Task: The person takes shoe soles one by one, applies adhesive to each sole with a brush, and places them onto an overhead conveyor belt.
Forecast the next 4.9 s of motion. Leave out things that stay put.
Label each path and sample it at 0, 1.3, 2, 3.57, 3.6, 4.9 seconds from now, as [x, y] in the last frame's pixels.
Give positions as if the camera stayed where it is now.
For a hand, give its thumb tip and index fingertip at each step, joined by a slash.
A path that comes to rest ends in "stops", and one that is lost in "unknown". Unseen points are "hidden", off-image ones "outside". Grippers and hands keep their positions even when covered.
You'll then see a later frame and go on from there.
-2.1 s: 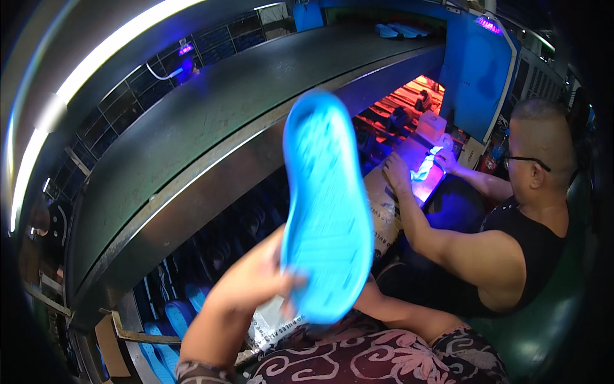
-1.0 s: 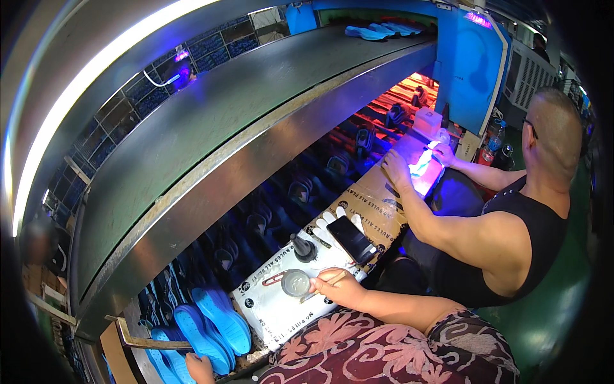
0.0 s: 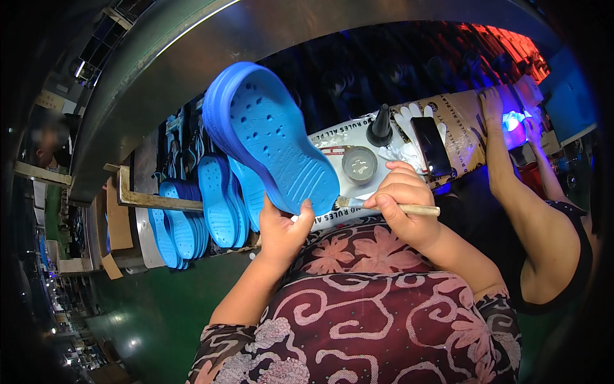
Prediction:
wooden-handled brush: [389, 206] [384, 211] [430, 184] [418, 183] [423, 181] [405, 156]
blue shoe sole: [272, 142] [266, 161] [231, 112] hidden hidden hidden
blue shoe sole: [220, 200] [220, 200] [220, 200] [220, 200] [220, 200] [247, 163]
left hand: [307, 202]/[288, 178] [318, 202]/[311, 188] [293, 187]/[275, 152] [244, 215]/[238, 214] [245, 213]/[239, 213] [283, 202]/[262, 182]
right hand: [379, 199]/[375, 207] [370, 208]/[373, 212] [403, 177]/[399, 188] [414, 171]/[405, 182] [418, 170]/[408, 180] [404, 138]/[394, 153]

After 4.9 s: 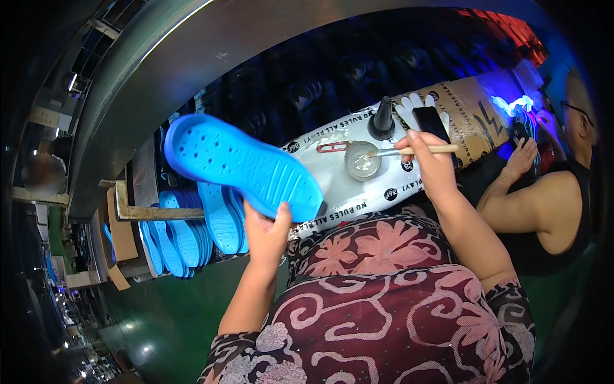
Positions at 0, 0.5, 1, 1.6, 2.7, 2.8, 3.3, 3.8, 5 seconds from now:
wooden-handled brush: [411, 151] [385, 201] [384, 199] [387, 204] [434, 187] [434, 187] [458, 182] [413, 181] [404, 202]
blue shoe sole: [245, 168] [247, 150] [251, 149] [243, 184] [259, 113] [371, 114] hidden hidden hidden
blue shoe sole: [222, 219] [222, 219] [222, 219] [222, 219] [222, 219] [222, 219] [222, 219] [222, 219] [271, 144]
left hand: [285, 206]/[263, 185] [311, 199]/[294, 182] [312, 201]/[296, 185] [313, 205]/[300, 188] [298, 201]/[269, 143] [358, 224]/[349, 142] unknown
right hand: [409, 132]/[398, 148] [370, 197]/[371, 200] [368, 195]/[372, 199] [371, 203]/[377, 204] [414, 173]/[414, 184] [420, 175]/[419, 185] [451, 169]/[446, 179] [407, 169]/[401, 180] [394, 191]/[390, 202]

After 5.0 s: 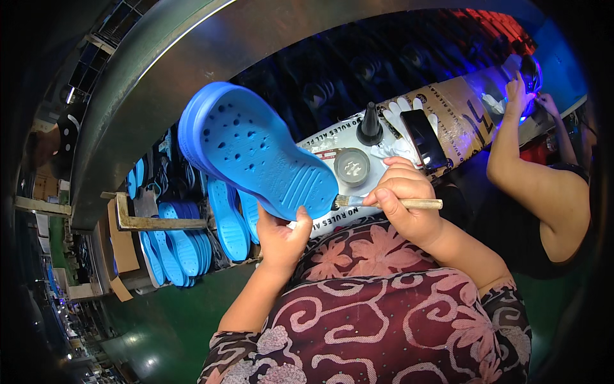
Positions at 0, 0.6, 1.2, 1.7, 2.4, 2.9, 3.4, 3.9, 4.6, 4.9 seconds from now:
wooden-handled brush: [389, 203] [382, 204] [388, 206] [382, 206] [392, 207] [424, 194] [453, 186] [417, 181] [418, 180] [391, 164]
blue shoe sole: [259, 154] [262, 150] [255, 158] [244, 167] [245, 193] [316, 98] hidden hidden hidden hidden
left hand: [303, 209]/[279, 183] [306, 212]/[280, 184] [308, 213]/[290, 193] [310, 215]/[290, 194] [309, 209]/[303, 190] [304, 204]/[288, 144] unknown
right hand: [377, 192]/[375, 204] [367, 199]/[369, 203] [372, 205]/[376, 206] [367, 203]/[370, 207] [377, 198]/[378, 204] [415, 181]/[411, 193] [451, 172]/[445, 185] [409, 168]/[399, 181] [418, 163]/[409, 179] [384, 156]/[379, 163]

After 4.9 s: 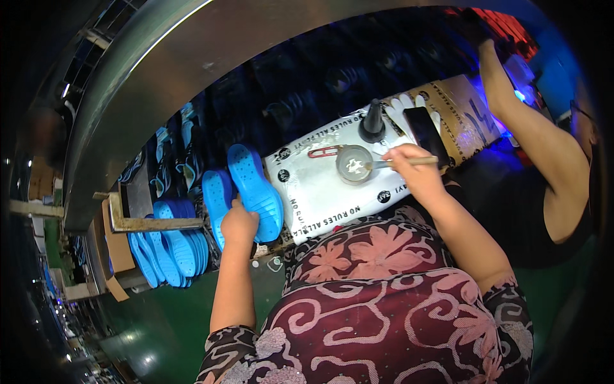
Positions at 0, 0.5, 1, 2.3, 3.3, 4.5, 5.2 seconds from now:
wooden-handled brush: [398, 162] [384, 159] [407, 158] [378, 210] [395, 209] [440, 180] [419, 184]
blue shoe sole: [255, 192] [264, 194] [246, 173] [236, 163] [227, 191] hidden hidden
left hand: [250, 214]/[238, 208] [252, 218]/[258, 211] [282, 212]/[265, 192] [309, 209]/[289, 191] [312, 204]/[308, 191] [286, 144]/[276, 123] [218, 230]/[212, 226]
right hand: [391, 154]/[386, 160] [369, 156]/[373, 158] [405, 140]/[392, 153] [360, 210]/[365, 210] [377, 200]/[383, 204] [434, 167]/[425, 178] [414, 169]/[405, 184]

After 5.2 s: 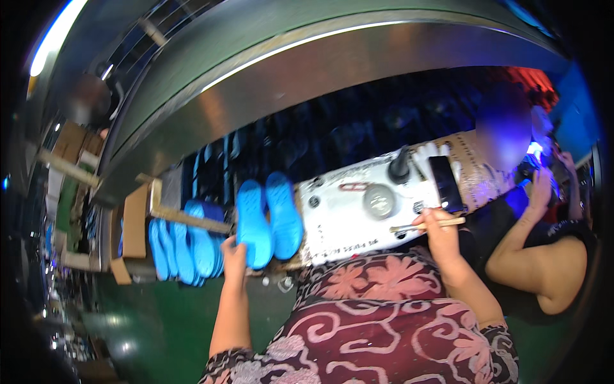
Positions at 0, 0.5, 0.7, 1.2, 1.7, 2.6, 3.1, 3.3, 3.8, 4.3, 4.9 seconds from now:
wooden-handled brush: [428, 225] [416, 221] [400, 238] [403, 233] [397, 241] [409, 240] [445, 230] [463, 231] [457, 226] [421, 234] [390, 202]
blue shoe sole: [253, 224] [268, 193] [292, 178] [299, 175] [296, 181] [284, 209] [386, 138] [494, 65] [523, 11] hidden hidden
left hand: [242, 243]/[236, 239] [304, 234]/[296, 221] [325, 232]/[313, 215] [332, 234]/[324, 220] [338, 237]/[334, 227] [344, 235]/[344, 226] [366, 228]/[357, 183] [503, 57]/[491, 62] [360, 154]/[352, 144] [271, 228]/[263, 217] [286, 245]/[284, 244]
right hand: [424, 211]/[416, 224] [413, 204]/[402, 220] [387, 230]/[386, 237] [391, 222]/[390, 230] [382, 238]/[387, 240] [397, 229]/[397, 238] [440, 218]/[433, 227] [459, 216]/[452, 226] [455, 213]/[444, 221] [432, 213]/[423, 223] [382, 201]/[387, 201]

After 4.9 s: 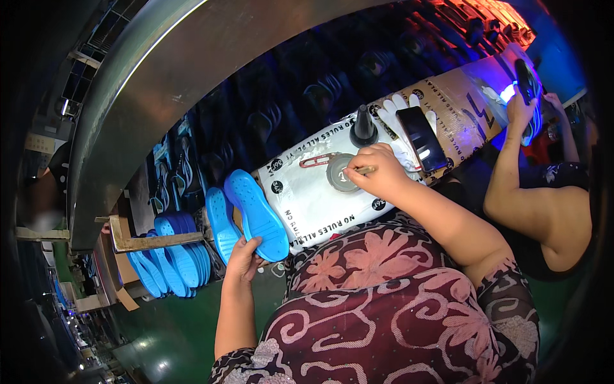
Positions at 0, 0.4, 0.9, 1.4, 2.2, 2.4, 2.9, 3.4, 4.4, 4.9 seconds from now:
wooden-handled brush: [360, 170] [372, 168] [370, 165] [371, 162] [387, 178] [366, 219] [358, 229] [373, 225] [374, 226] [425, 204]
blue shoe sole: [256, 215] [250, 221] [249, 195] [246, 190] [246, 210] [239, 195] [230, 186] [235, 188] [240, 239] [266, 166]
left hand: [259, 238]/[258, 237] [257, 240]/[260, 233] [299, 199]/[304, 205] [305, 193]/[307, 195] [276, 239]/[260, 219] [278, 233]/[259, 213] [285, 232]/[267, 214] [299, 231]/[277, 209] [300, 223]/[280, 205] [299, 271]/[293, 177]
right hand: [349, 171]/[356, 170] [356, 163]/[364, 167] [357, 161]/[370, 172] [359, 156]/[373, 168] [384, 158]/[373, 178] [357, 203]/[353, 218] [340, 227]/[344, 229] [353, 224]/[358, 223] [356, 220]/[359, 225] [418, 190]/[410, 201]

